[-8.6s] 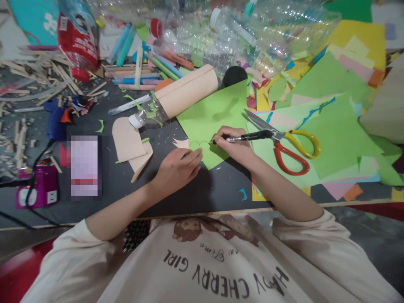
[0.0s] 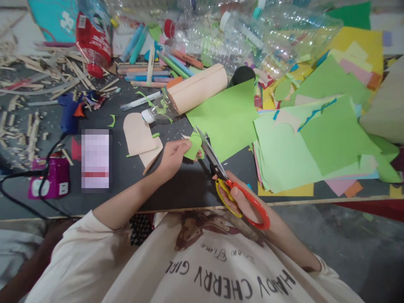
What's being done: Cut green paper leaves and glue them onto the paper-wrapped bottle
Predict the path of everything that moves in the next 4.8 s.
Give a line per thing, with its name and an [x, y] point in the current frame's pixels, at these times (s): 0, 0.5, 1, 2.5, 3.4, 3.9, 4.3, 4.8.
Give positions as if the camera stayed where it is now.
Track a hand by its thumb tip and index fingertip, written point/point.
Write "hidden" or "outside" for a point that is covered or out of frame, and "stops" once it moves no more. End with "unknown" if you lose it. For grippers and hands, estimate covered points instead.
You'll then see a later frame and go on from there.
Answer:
scissors with red and yellow handles: [222, 176] [227, 178] [223, 177] [223, 177] [220, 180] [219, 179] [233, 171] [255, 167]
small green paper leaf piece: [193, 146] [193, 145] [193, 141] [190, 144] [184, 139] [181, 138] [182, 132] [184, 127]
left hand: [194, 141]/[196, 156] [193, 138]/[194, 154] [199, 144]/[200, 153] [193, 141]/[192, 156] [188, 136]/[185, 150] [184, 134]/[182, 148] [187, 130]/[180, 132] [200, 152]/[195, 141]
right hand: [228, 189]/[218, 191] [233, 190]/[218, 188] [229, 190]/[212, 185] [233, 192]/[212, 185] [226, 194]/[209, 186] [220, 193]/[209, 188] [237, 177]/[220, 177] [245, 177]/[247, 164]

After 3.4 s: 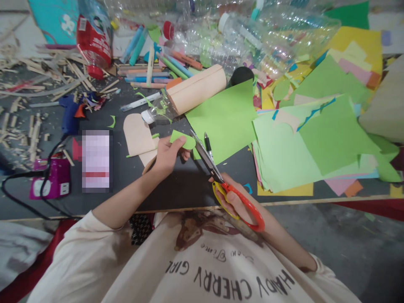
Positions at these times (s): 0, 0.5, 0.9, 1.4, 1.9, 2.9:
scissors with red and yellow handles: [219, 179] [218, 179] [232, 171] [254, 167] [269, 139] [271, 135]
small green paper leaf piece: [183, 140] [180, 138] [181, 132] [184, 127] stops
small green paper leaf piece: [197, 153] [197, 153] [197, 153] [197, 153] [196, 148] [211, 145]
left hand: [187, 136]/[185, 150] [183, 135]/[181, 149] [186, 130]/[180, 132] [199, 153]/[195, 141] [196, 145]/[190, 148] [210, 155]/[204, 146]
right hand: [225, 193]/[209, 186] [220, 193]/[208, 188] [236, 177]/[219, 177] [244, 177]/[246, 164] [272, 143]/[268, 133] [213, 140]/[216, 147]

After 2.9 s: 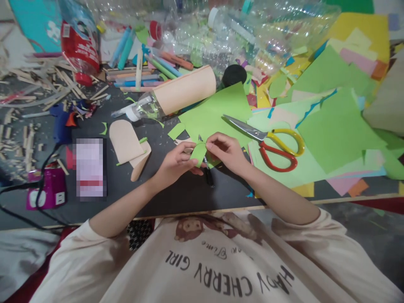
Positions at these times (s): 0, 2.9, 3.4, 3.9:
scissors with red and yellow handles: [264, 138] hidden hidden [221, 178]
left hand: [202, 160]/[197, 150] [198, 144]/[193, 159] [198, 141]/[193, 157] [200, 144]/[193, 160]

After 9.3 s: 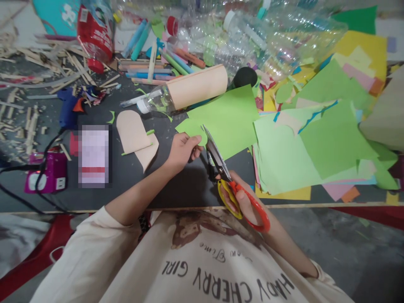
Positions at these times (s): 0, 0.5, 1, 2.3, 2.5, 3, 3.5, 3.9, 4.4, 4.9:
scissors with red and yellow handles: [227, 178] [272, 158] [283, 135] [287, 138] stops
small green paper leaf piece: [194, 134] [191, 128] [197, 129] [210, 134] stops
blue hot glue gun: [68, 106] [68, 106] [68, 106] [68, 106] [68, 106] [68, 106] [68, 106] [69, 96] [147, 85] [172, 109]
left hand: [201, 137]/[199, 150] [195, 129]/[195, 139] [208, 131]/[200, 138] [217, 142]/[202, 155] [217, 142]/[202, 154] [214, 152]/[194, 165] [108, 102]/[85, 92] [83, 107]/[71, 114] [152, 109]/[135, 92] [172, 127]/[160, 109]
right hand: [237, 193]/[216, 182] [263, 164]/[262, 150] [267, 133]/[264, 131] [214, 137]/[208, 133] [212, 140]/[208, 133] [211, 138]/[207, 130] [209, 138]/[204, 123] [209, 139]/[204, 117] [210, 139]/[206, 111] [210, 139]/[209, 108]

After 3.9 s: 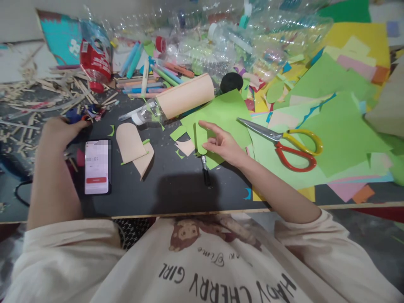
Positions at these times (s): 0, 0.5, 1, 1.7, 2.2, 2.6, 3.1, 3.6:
blue hot glue gun: [74, 117] [132, 103] [161, 120] [170, 126] [170, 127] [168, 124] [166, 123] [149, 114]
left hand: [88, 124]/[78, 131] [142, 122]/[127, 108] [166, 136]/[154, 121] [169, 140]/[160, 125] [169, 140]/[160, 123] [166, 138]/[158, 123] [163, 138]/[155, 122] [156, 131]/[140, 115]
right hand: [199, 145]/[194, 125] [200, 145]/[196, 119] [200, 145]/[199, 115] [200, 146]/[198, 115] [200, 144]/[199, 115] [201, 144]/[201, 114] [202, 142]/[203, 112] [204, 142]/[206, 108]

